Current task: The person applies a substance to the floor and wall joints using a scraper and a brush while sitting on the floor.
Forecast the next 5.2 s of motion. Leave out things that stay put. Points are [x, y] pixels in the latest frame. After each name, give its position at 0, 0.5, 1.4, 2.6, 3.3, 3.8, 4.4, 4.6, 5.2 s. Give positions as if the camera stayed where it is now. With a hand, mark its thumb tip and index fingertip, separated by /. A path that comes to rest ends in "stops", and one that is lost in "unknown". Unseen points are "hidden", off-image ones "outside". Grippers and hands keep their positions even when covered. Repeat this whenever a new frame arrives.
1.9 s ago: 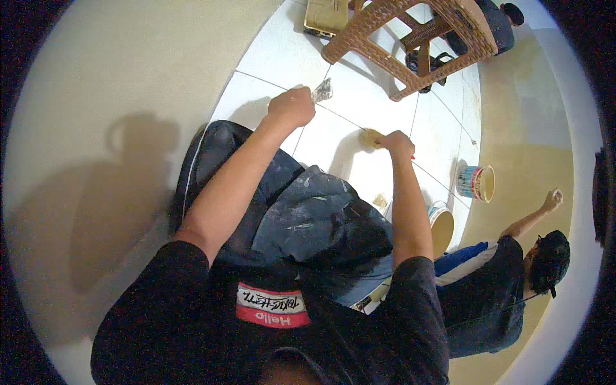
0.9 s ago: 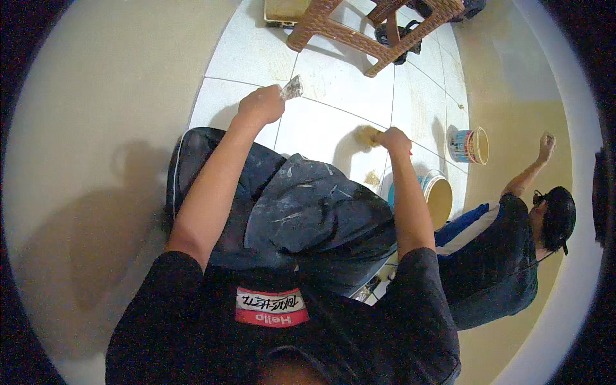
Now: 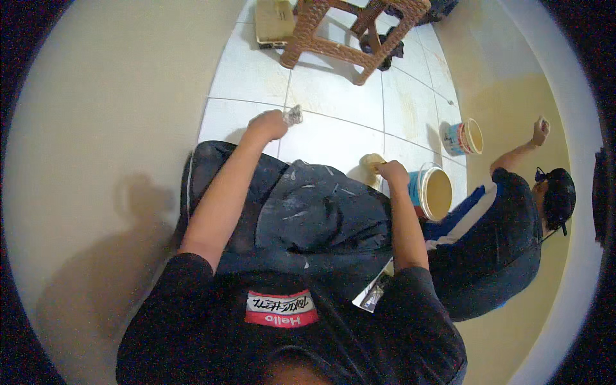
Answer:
metal paint scraper: [288, 118] [283, 107] [338, 122] [345, 139] [339, 130] [302, 114] [333, 97] [295, 65] [323, 89]
paintbrush with red-tipped handle: [378, 167] [311, 147] [313, 148] [313, 148] [313, 148] [313, 148] [290, 142] [280, 104] [358, 126]
left hand: [282, 126]/[278, 125] [278, 116]/[273, 111] [313, 258]/[325, 249] outside [330, 299]/[331, 291] [311, 123]/[318, 129] [336, 118]/[323, 116] [311, 79]/[306, 81] [333, 99]/[335, 108]
right hand: [377, 165]/[388, 169] [312, 156]/[319, 145] [339, 129]/[339, 134] [341, 144]/[346, 153] [342, 130]/[337, 140] [328, 132]/[325, 121] [315, 150]/[313, 139] [291, 108]/[295, 100] [355, 129]/[367, 134]

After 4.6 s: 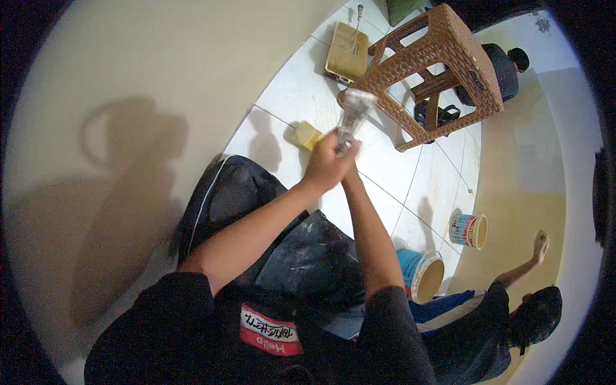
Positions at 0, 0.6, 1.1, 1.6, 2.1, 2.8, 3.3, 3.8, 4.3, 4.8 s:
metal paint scraper: [350, 122] [362, 150] [326, 123] [336, 127] [333, 145] [333, 153] [330, 149] [324, 148] [313, 152] [304, 132]
paintbrush with red-tipped handle: [314, 140] [371, 184] [362, 150] [388, 218] [358, 190] [352, 196] stops
left hand: [358, 143]/[353, 141] [367, 164]/[364, 171] [335, 127]/[337, 137] [346, 134]/[346, 140] [337, 153]/[334, 154] [331, 160]/[323, 164] [330, 161]/[322, 157] [322, 161]/[318, 156] [309, 158]/[308, 148] [300, 140]/[300, 129]
right hand: [322, 149]/[328, 141] [368, 186]/[377, 194] [361, 154]/[375, 159] [385, 220]/[394, 230] [354, 194]/[364, 201] outside/[467, 382] outside outside/[455, 384] [385, 196]/[386, 194] [362, 194]/[367, 191]

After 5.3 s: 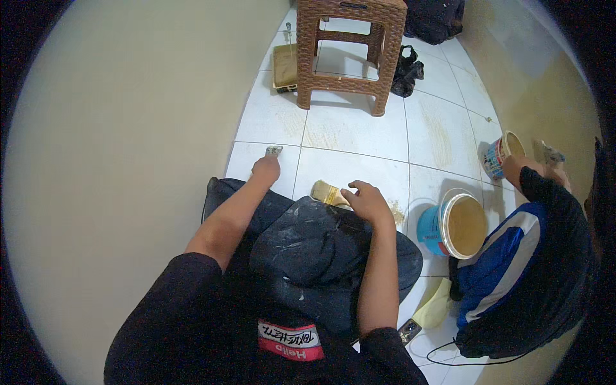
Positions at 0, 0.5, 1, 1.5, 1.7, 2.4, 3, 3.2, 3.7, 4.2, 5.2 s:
metal paint scraper: [271, 156] [270, 159] [265, 153] [270, 160] [274, 171] [265, 162] [272, 153] [264, 158] [242, 169] [242, 164] [234, 159]
left hand: [272, 164]/[270, 166] [268, 165]/[266, 167] [261, 164]/[261, 159] [265, 164]/[263, 165] [272, 180]/[269, 181] [269, 171]/[267, 170] [274, 164]/[271, 163] [262, 166]/[260, 164] [234, 180]/[233, 173] [232, 178]/[235, 173] [227, 172]/[228, 168]

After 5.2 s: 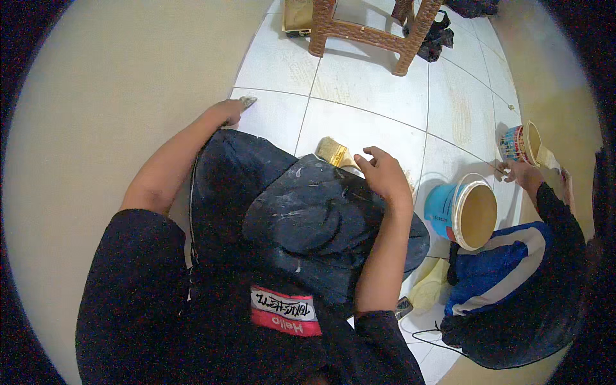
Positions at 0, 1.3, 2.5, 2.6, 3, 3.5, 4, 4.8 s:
metal paint scraper: [244, 104] [251, 100] [256, 103] [257, 104] [243, 106] [270, 101] [273, 101] [294, 100]
left hand: [235, 118]/[236, 114] [236, 117]/[240, 111] [243, 114]/[251, 103] [243, 115]/[251, 105] [237, 117]/[245, 101] [258, 113]/[273, 99] [262, 114]/[264, 111] [284, 114]/[284, 111]

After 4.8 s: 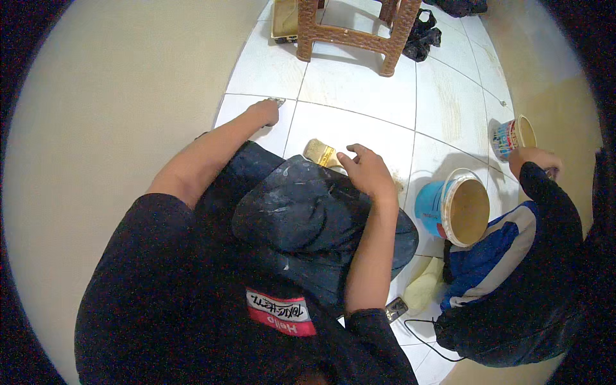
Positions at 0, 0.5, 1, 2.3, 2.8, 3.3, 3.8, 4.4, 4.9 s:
metal paint scraper: [274, 104] [267, 105] [274, 114] [339, 121] [345, 120] [333, 126] [328, 119] stops
left hand: [265, 119]/[265, 116] [260, 117]/[259, 115] [271, 128]/[271, 122] [329, 130]/[333, 119] [355, 134]/[349, 132] [320, 156]/[318, 149] [323, 165]/[319, 160] [314, 165]/[314, 161] [318, 160]/[314, 157]
right hand: [338, 155]/[349, 150] [336, 152]/[347, 147] [336, 155]/[347, 150] [326, 138]/[329, 138] [351, 142]/[359, 125] [334, 136]/[341, 135] [326, 132]/[333, 131] stops

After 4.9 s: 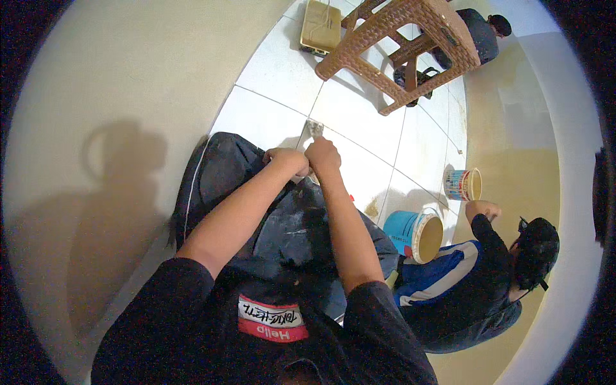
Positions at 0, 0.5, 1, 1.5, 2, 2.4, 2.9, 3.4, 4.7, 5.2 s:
metal paint scraper: [317, 134] [318, 135] [316, 134] [317, 131] [306, 101] [337, 120] [319, 91] [317, 83] [254, 80] [257, 85]
paintbrush with red-tipped handle: [321, 175] [321, 175] [321, 175] [321, 175] [321, 175] [330, 179] [247, 101] [293, 117] [309, 129] [319, 158]
left hand: [298, 173]/[292, 168] [295, 172]/[292, 169] [293, 176]/[291, 169] [298, 160]/[296, 157] [315, 115]/[318, 120] [330, 130]/[327, 135] [323, 105]/[334, 117] [315, 101]/[329, 114] [256, 86]/[277, 89] [259, 90]/[280, 92]
right hand: [313, 147]/[316, 146] [317, 149]/[317, 144] [316, 148]/[316, 146] [317, 140]/[318, 138] [330, 152]/[332, 140] [328, 189]/[339, 179] [257, 108]/[270, 106] [309, 124]/[323, 126] [303, 136]/[320, 136] [310, 164]/[332, 165]

